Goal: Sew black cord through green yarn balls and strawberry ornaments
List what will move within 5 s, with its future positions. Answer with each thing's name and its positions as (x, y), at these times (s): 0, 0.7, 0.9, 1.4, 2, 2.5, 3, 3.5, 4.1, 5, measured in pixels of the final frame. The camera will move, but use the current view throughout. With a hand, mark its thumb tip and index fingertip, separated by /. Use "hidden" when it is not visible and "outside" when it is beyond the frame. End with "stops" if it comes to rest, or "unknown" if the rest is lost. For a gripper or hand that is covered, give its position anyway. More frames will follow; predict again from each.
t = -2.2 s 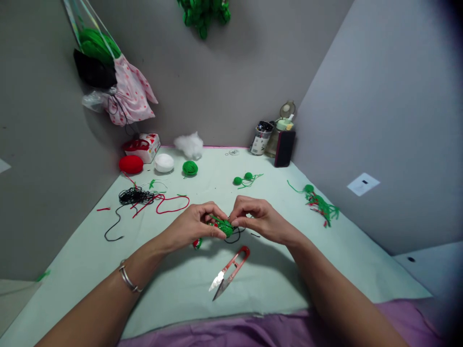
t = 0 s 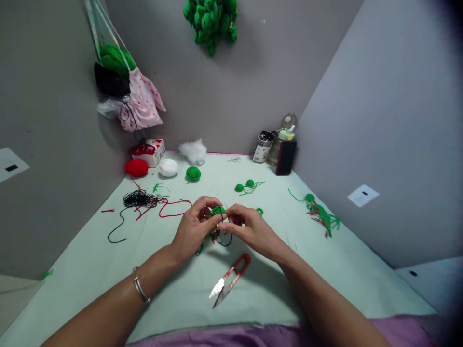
green crocheted ball: (218, 212) (220, 209) (216, 206) (217, 206) (216, 206) (215, 199) (218, 205) stops
black cord: (225, 237) (227, 232) (226, 235) (226, 235) (221, 238) (232, 224) (231, 232) (230, 234) stops
sewing needle: hidden hidden (225, 211) (224, 213) (230, 207) (235, 203) (225, 214) (224, 216) (223, 214) (222, 212)
left hand: (224, 215)/(220, 207) (221, 208)/(219, 204) (217, 203)/(215, 193) (221, 210)/(218, 200) (219, 213)/(212, 201) (216, 202)/(211, 194) (221, 211)/(214, 201) (222, 213)/(211, 203) (224, 212)/(215, 206) (223, 209)/(212, 207)
right hand: (219, 224)/(224, 225) (225, 213)/(229, 226) (222, 218)/(230, 229) (221, 217)/(229, 230) (218, 227)/(225, 241) (239, 213)/(230, 196) (229, 217)/(227, 223) (229, 220)/(227, 225) (228, 217)/(226, 221) (226, 219)/(222, 217)

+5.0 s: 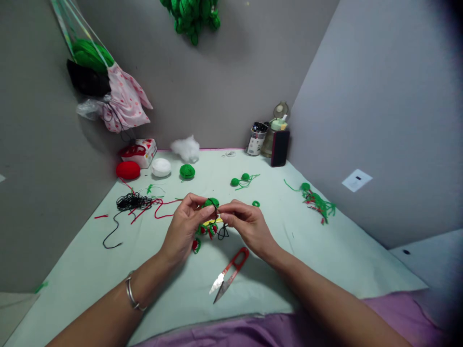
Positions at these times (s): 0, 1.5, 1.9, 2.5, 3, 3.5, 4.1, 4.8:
green crocheted ball: (212, 204) (215, 210) (220, 218) (225, 228) (217, 216) (218, 214) (212, 206) (213, 207)
black cord: (223, 230) (221, 233) (226, 227) (271, 193) (229, 224) (228, 221) (225, 216) (239, 212)
sewing needle: (216, 208) (217, 203) (232, 205) hidden hidden hidden (221, 213) (240, 189)
left hand: (216, 206)/(205, 204) (219, 213)/(209, 203) (224, 223)/(217, 216) (227, 234)/(223, 224) (224, 222)/(218, 214) (224, 219)/(217, 210) (217, 210)/(215, 203) (218, 210)/(216, 202)
right hand: (219, 215)/(216, 214) (221, 213)/(225, 211) (233, 199)/(234, 203) (337, 156)/(336, 162) (225, 218)/(226, 221) (228, 211)/(229, 215) (224, 210)/(228, 223) (246, 187)/(241, 189)

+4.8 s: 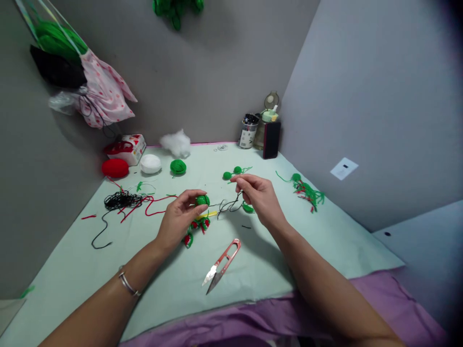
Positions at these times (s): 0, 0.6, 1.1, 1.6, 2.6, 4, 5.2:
green crocheted ball: (203, 201) (205, 204) (201, 198) (202, 198) (205, 200) (204, 201) (212, 209)
black cord: (229, 204) (218, 222) (222, 210) (219, 212) (216, 214) (215, 216) (219, 213)
sewing needle: (229, 182) (213, 199) (212, 199) (212, 199) (212, 204) (211, 204) (224, 193)
left hand: (207, 204)/(206, 196) (208, 209)/(210, 201) (201, 197)/(203, 189) (204, 198)/(203, 194) (204, 201)/(205, 199) (207, 204)/(204, 199) (216, 211)/(212, 207)
right hand: (235, 179)/(230, 182) (214, 198)/(214, 211) (228, 190)/(217, 191) (220, 199)/(215, 201) (213, 204)/(213, 208) (210, 203)/(214, 209) (226, 190)/(228, 195)

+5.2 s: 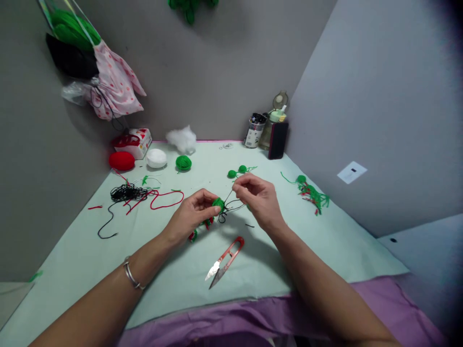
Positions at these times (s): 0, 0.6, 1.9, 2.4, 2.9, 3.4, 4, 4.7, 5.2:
green crocheted ball: (218, 205) (217, 209) (212, 198) stops
black cord: (226, 210) (238, 196) (226, 216) stops
sewing needle: (232, 190) hidden (220, 198) stops
left hand: (223, 208)/(218, 203) (221, 213)/(220, 207) (211, 198)/(216, 192) (212, 202)/(216, 193) stops
right hand: (234, 187)/(236, 192) (259, 155)/(263, 165) (226, 198)/(223, 202) (225, 201)/(221, 205) (225, 201)/(220, 204) (227, 201)/(222, 202) (226, 202)/(223, 208) stops

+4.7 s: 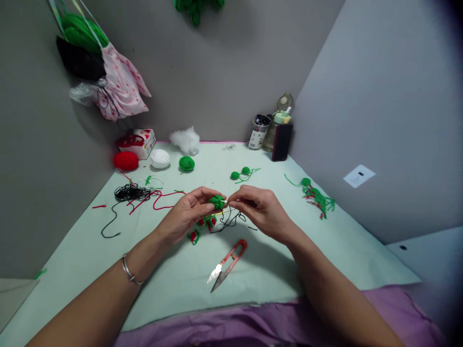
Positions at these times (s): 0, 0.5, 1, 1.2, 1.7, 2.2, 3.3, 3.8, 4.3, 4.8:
green crocheted ball: (216, 202) (216, 202) (216, 202) (216, 201) (218, 207) (222, 211) stops
left hand: (217, 206)/(220, 197) (216, 206)/(219, 197) (218, 208)/(215, 197) (218, 209)/(214, 197) (219, 215)/(216, 204) (223, 219)/(220, 208) (221, 217)/(220, 205) (220, 213)/(220, 203) (220, 214)/(219, 204) (221, 216)/(219, 208)
right hand: (230, 203)/(228, 207) (231, 204)/(228, 209) (228, 203)/(226, 208) (225, 203)/(225, 208) (227, 207)/(226, 211) (230, 211)/(232, 214) (230, 208)/(230, 211) (231, 207)/(228, 212) (232, 208)/(229, 214) (229, 210)/(232, 216)

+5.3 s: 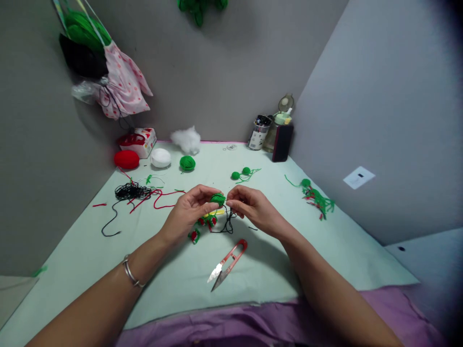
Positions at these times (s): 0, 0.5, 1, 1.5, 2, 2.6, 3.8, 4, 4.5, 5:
green crocheted ball: (218, 200) (219, 206) (217, 211) (213, 208) (204, 194) (214, 203) (205, 193) (187, 182) (205, 189) (209, 193)
black cord: (229, 222) (226, 222) (230, 212) (272, 184) (261, 182) (225, 214) (235, 209) (251, 169) (231, 204) (222, 213)
sewing needle: (225, 200) (224, 198) (243, 175) (354, 153) (292, 170) (226, 189) (312, 157) (328, 151) (244, 181) (220, 199)
left hand: (221, 205)/(220, 195) (222, 208)/(224, 199) (223, 212)/(223, 208) (217, 209)/(216, 207) (209, 194)/(210, 199) (216, 198)/(218, 201) (209, 196)/(210, 187) (194, 182)/(192, 177) (207, 193)/(205, 185) (211, 198)/(211, 189)
right hand: (227, 202)/(231, 205) (227, 202)/(227, 204) (252, 177)/(254, 183) (349, 154)/(351, 161) (309, 159)/(323, 164) (223, 208)/(222, 210) (264, 169)/(265, 172) (316, 154)/(319, 157) (249, 181)/(249, 185) (228, 203)/(225, 208)

